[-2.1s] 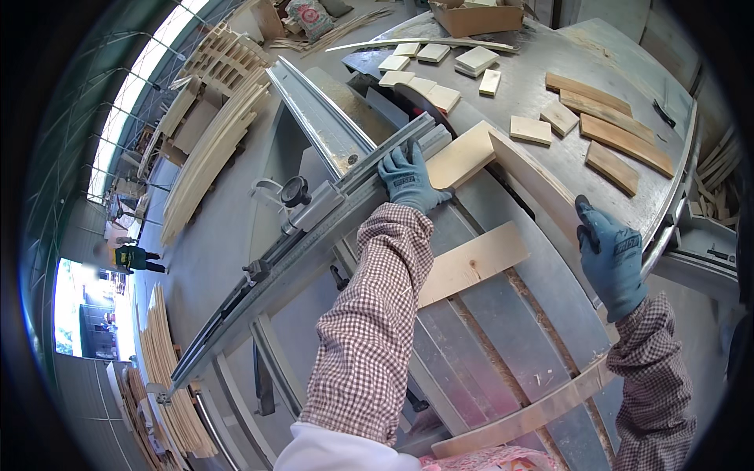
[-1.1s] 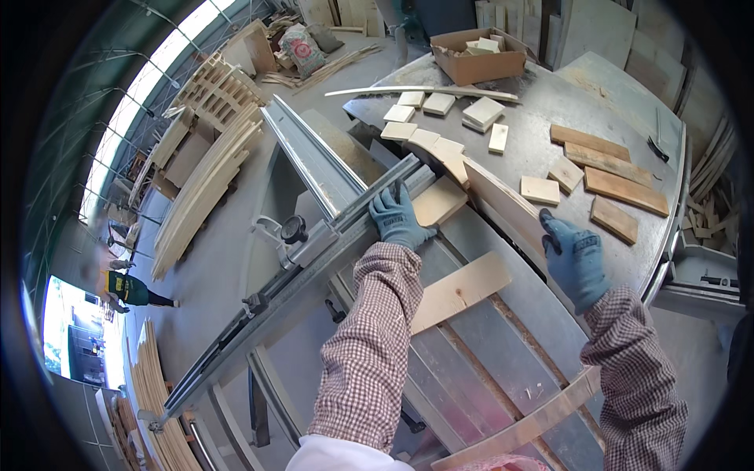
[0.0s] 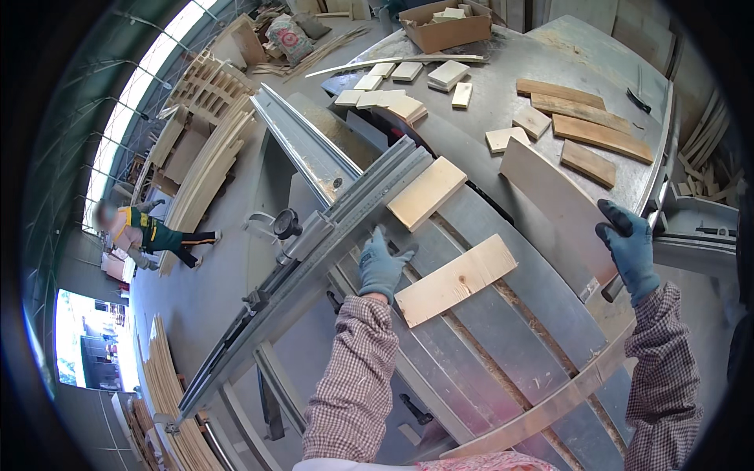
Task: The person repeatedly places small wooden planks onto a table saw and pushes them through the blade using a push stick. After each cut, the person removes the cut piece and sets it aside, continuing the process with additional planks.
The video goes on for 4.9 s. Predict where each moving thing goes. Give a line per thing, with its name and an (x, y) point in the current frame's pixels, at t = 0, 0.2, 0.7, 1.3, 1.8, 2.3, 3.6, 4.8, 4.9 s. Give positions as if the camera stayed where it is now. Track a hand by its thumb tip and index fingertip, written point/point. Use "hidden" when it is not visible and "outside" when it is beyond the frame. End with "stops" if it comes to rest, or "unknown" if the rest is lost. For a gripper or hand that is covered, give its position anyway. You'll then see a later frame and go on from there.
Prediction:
wide wooden push board: (556, 206) (556, 209) (555, 207) (529, 201) (519, 193) (504, 184) (464, 160) (586, 252) (585, 251)
short pale wooden plank: (426, 193) (424, 194) (446, 171) (441, 173) (442, 170) (430, 164) (402, 158) (452, 172) (454, 161)
metal sliding saw table with fence: (448, 330) (448, 330) (448, 330) (451, 334) (450, 334) (445, 332) (432, 321) (457, 330) (457, 330)
left hand: (411, 249)/(376, 223) (414, 241)/(392, 227) (434, 214)/(417, 205) (440, 207)/(392, 163) (438, 204)/(393, 157) (432, 198)/(388, 153) (415, 191)/(372, 148) (460, 189)/(452, 185) (478, 180)/(471, 170)
right hand: (600, 227)/(600, 202) (599, 231)/(599, 204) (598, 232)/(598, 204) (583, 237)/(578, 208) (569, 228)/(567, 215) (560, 212)/(553, 191) (508, 183)/(501, 166) (629, 283)/(630, 257) (630, 281)/(631, 255)

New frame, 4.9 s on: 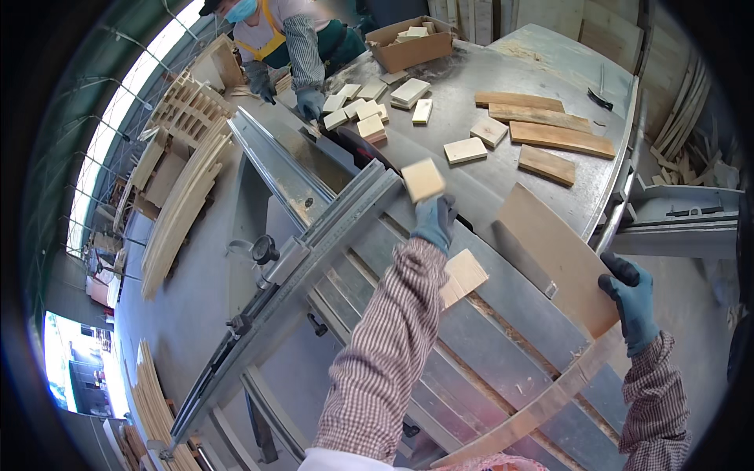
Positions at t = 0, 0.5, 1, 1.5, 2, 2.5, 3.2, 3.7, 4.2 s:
wide wooden push board: (557, 257) (487, 177) (492, 216) (510, 186) (514, 220) (494, 208) (453, 185) (443, 167) (512, 199)
short pale wooden plank: (423, 180) (387, 127) (387, 127) (387, 127) (387, 127) (387, 127) hidden hidden hidden
pale wooden plank with a knot: (459, 279) (438, 291) (432, 296) (412, 249) (417, 197) (413, 199) (399, 191) (386, 196) (398, 205)
metal sliding saw table with fence: (442, 341) (442, 341) (442, 341) (442, 341) (442, 341) (437, 341) (420, 331) (409, 326) (425, 333)
left hand: (450, 196)/(443, 187) (436, 347)/(430, 301) (401, 336)/(393, 307) (395, 292)/(377, 267) (412, 233)/(389, 207) (409, 234)/(370, 187) (392, 221)/(354, 180) (387, 225)/(351, 177) (386, 244)/(364, 203)
right hand: (604, 281)/(604, 256) (526, 181)/(524, 182) (525, 206)/(521, 192) (545, 187)/(544, 173) (569, 234)/(557, 213) (538, 227)/(533, 215) (497, 201)/(495, 194) (479, 168)/(474, 155) (554, 206)/(550, 185)

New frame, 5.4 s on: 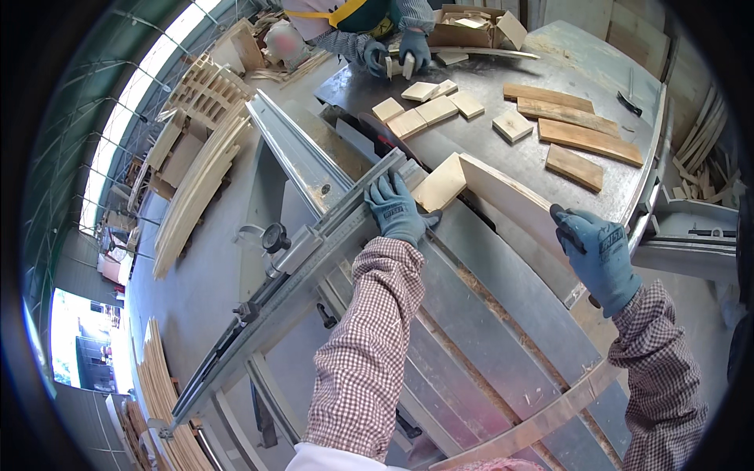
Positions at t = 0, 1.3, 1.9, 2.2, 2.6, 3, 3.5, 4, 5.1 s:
wide wooden push board: (515, 206) (452, 157) (573, 221) (655, 286) (686, 331) (689, 347) (675, 367) (677, 385) (556, 281)
pale wooden plank with a knot: (437, 186) (386, 164) (400, 186) (421, 206) (448, 215) (587, 179) stops
long narrow wooden plank: (544, 420) (544, 420) (544, 420) (544, 420) (544, 420) (544, 420) (553, 370) (500, 358) (397, 233)
metal sliding saw table with fence: (442, 336) (421, 317) (431, 321) (443, 326) stops
left hand: (437, 215)/(390, 172) (410, 193)/(364, 149) (398, 219)/(388, 181) (426, 248)/(408, 225) (445, 226)/(416, 201) (542, 240)/(518, 182) (473, 447)/(477, 412) (433, 426)/(446, 396) (378, 283)/(356, 245)
right hand: (566, 233)/(561, 218) (488, 158)/(486, 155) (620, 250)/(622, 231) (684, 344)/(690, 325) (698, 387)/(705, 372) (694, 409)/(701, 393) (677, 425)/(684, 409) (669, 443)/(677, 425) (591, 337)/(591, 305)

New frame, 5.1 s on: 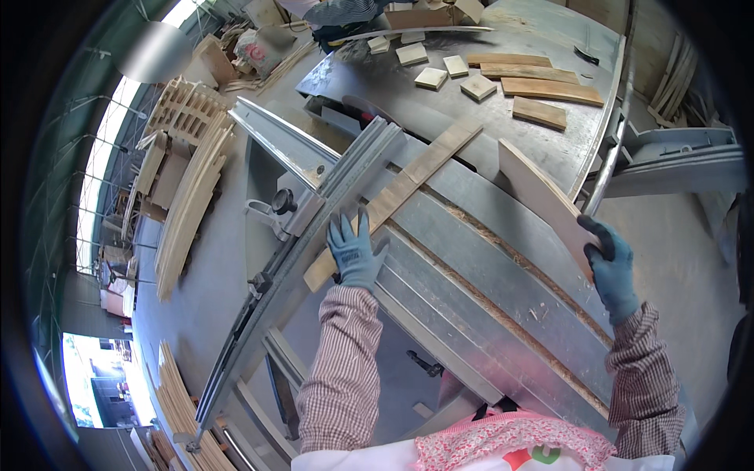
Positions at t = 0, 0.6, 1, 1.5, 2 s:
wide wooden push board: (548, 206) (491, 140) (489, 141) (484, 141) (468, 129)
long narrow wooden plank: (395, 194) (380, 188) (382, 189) (379, 192) (382, 183)
left hand: (384, 243)/(358, 210) (380, 216)/(345, 182) (383, 205)/(342, 176) stops
right hand: (592, 253)/(585, 221) (542, 170)/(526, 147) (543, 169)/(525, 145) (518, 154)/(508, 137) (510, 156)/(495, 145)

